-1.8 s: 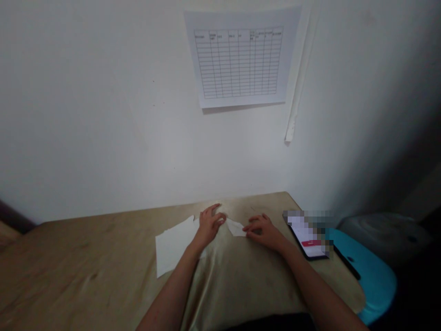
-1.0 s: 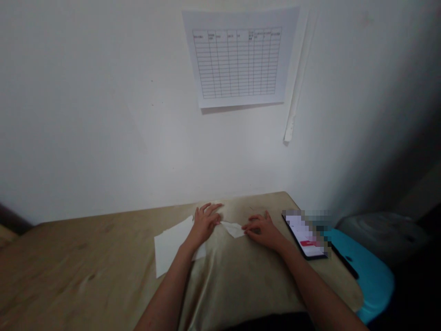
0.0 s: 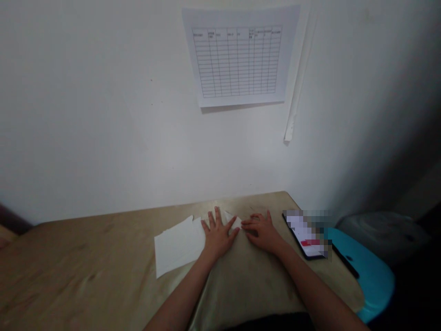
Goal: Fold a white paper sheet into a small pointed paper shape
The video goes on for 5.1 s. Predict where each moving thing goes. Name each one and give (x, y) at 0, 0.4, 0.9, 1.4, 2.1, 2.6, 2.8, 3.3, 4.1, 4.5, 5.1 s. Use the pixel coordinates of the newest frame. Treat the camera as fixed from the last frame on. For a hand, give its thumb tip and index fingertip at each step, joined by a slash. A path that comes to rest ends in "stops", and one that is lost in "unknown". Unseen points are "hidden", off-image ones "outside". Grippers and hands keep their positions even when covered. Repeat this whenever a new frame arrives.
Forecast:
left hand: (237, 229)/(233, 216) (238, 229)/(234, 216) (239, 229)/(235, 216) (234, 226)/(230, 215) (229, 223)/(228, 211) (221, 217)/(220, 221) (223, 218)/(222, 221) (220, 222)/(222, 222) (223, 220)/(224, 222) (223, 219)/(225, 222) (217, 220)/(221, 212)

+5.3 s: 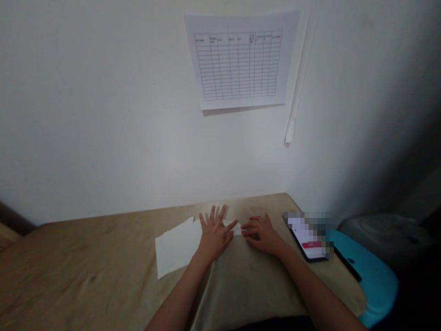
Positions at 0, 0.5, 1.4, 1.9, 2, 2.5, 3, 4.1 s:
left hand: (233, 233)/(237, 220) (232, 233)/(231, 221) (225, 228)/(215, 212) (242, 235)/(240, 221) stops

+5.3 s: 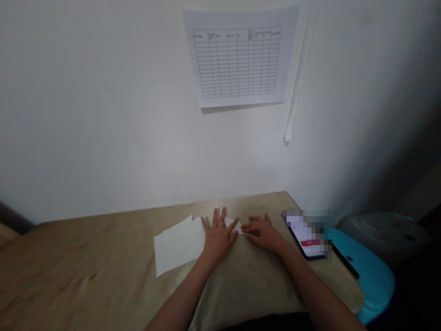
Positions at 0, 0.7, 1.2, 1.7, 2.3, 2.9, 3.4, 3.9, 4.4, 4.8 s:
small folded white paper: (232, 224) (232, 225) (234, 226) (234, 226) (234, 228) (236, 228) (237, 222) (237, 228) (238, 232) (239, 232)
left hand: (237, 231)/(238, 218) (237, 232)/(234, 219) (234, 229)/(228, 217) (226, 225)/(221, 214) (226, 223)/(226, 212) (224, 226)/(225, 222) (226, 222)/(228, 219) (229, 226)/(228, 225) (233, 232)/(234, 219) (235, 232)/(235, 221)
right hand: (246, 236)/(241, 232) (247, 235)/(241, 232) (247, 235)/(240, 232) (248, 236)/(241, 232) (247, 237)/(241, 234) (248, 230)/(244, 222) (252, 227)/(252, 229) (246, 236)/(245, 237) (246, 236)/(240, 232) (246, 234)/(238, 231)

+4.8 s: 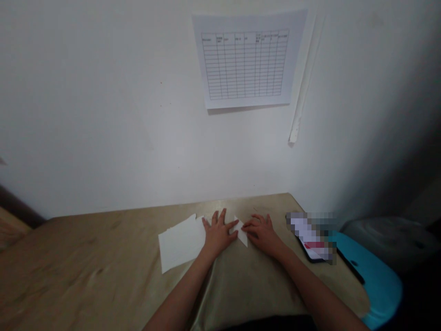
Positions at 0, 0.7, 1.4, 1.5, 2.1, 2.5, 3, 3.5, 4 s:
left hand: (237, 233)/(238, 221) (237, 231)/(233, 214) (237, 234)/(239, 230) (238, 234)/(239, 230) (237, 237)/(238, 229) (236, 237)/(238, 229) (238, 246)/(239, 232) (239, 246)/(239, 242) (235, 240)/(237, 239)
right hand: (248, 235)/(241, 232) (248, 234)/(241, 231) (249, 235)/(240, 227) (250, 235)/(240, 228) (250, 235)/(242, 229) (249, 226)/(247, 233) (252, 236)/(244, 236) (250, 240)/(245, 237) (249, 245)/(244, 239)

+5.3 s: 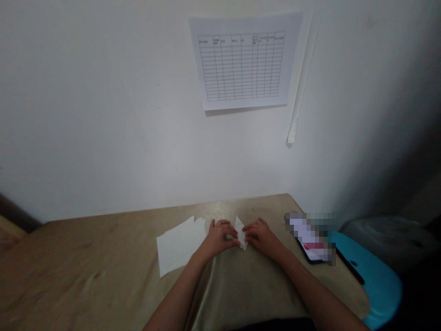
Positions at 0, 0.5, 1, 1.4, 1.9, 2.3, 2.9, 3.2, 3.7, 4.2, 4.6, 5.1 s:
left hand: (240, 245)/(238, 239) (239, 240)/(238, 232) (236, 238)/(239, 234) (239, 236)/(240, 237) (238, 234)/(238, 235) (238, 232)/(237, 234) (239, 234)/(237, 230) (237, 235)/(237, 229) (235, 235)/(236, 225) (240, 235)/(238, 231) (236, 235)/(237, 229) (235, 235)/(236, 228)
right hand: (247, 238)/(245, 240) (246, 233)/(244, 233) (248, 238)/(242, 231) (248, 236)/(243, 235) (247, 232)/(245, 233) (245, 231)/(246, 233) (244, 232)/(247, 233) (246, 231)/(248, 232) (249, 233)/(246, 228) (244, 232)/(248, 233) stops

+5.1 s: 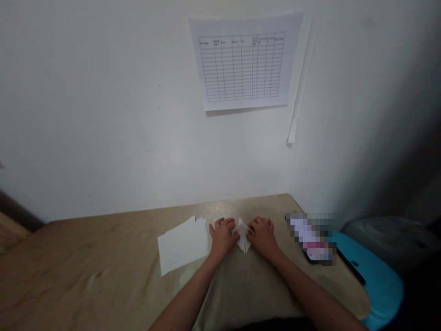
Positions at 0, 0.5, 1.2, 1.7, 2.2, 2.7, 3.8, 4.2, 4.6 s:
left hand: (236, 235)/(237, 228) (234, 234)/(237, 228) (237, 238)/(237, 230) (239, 242)/(237, 229) (244, 255)/(238, 225) (244, 256)/(238, 225) (243, 257)/(238, 231) (241, 239)/(238, 225) (238, 226)/(239, 225)

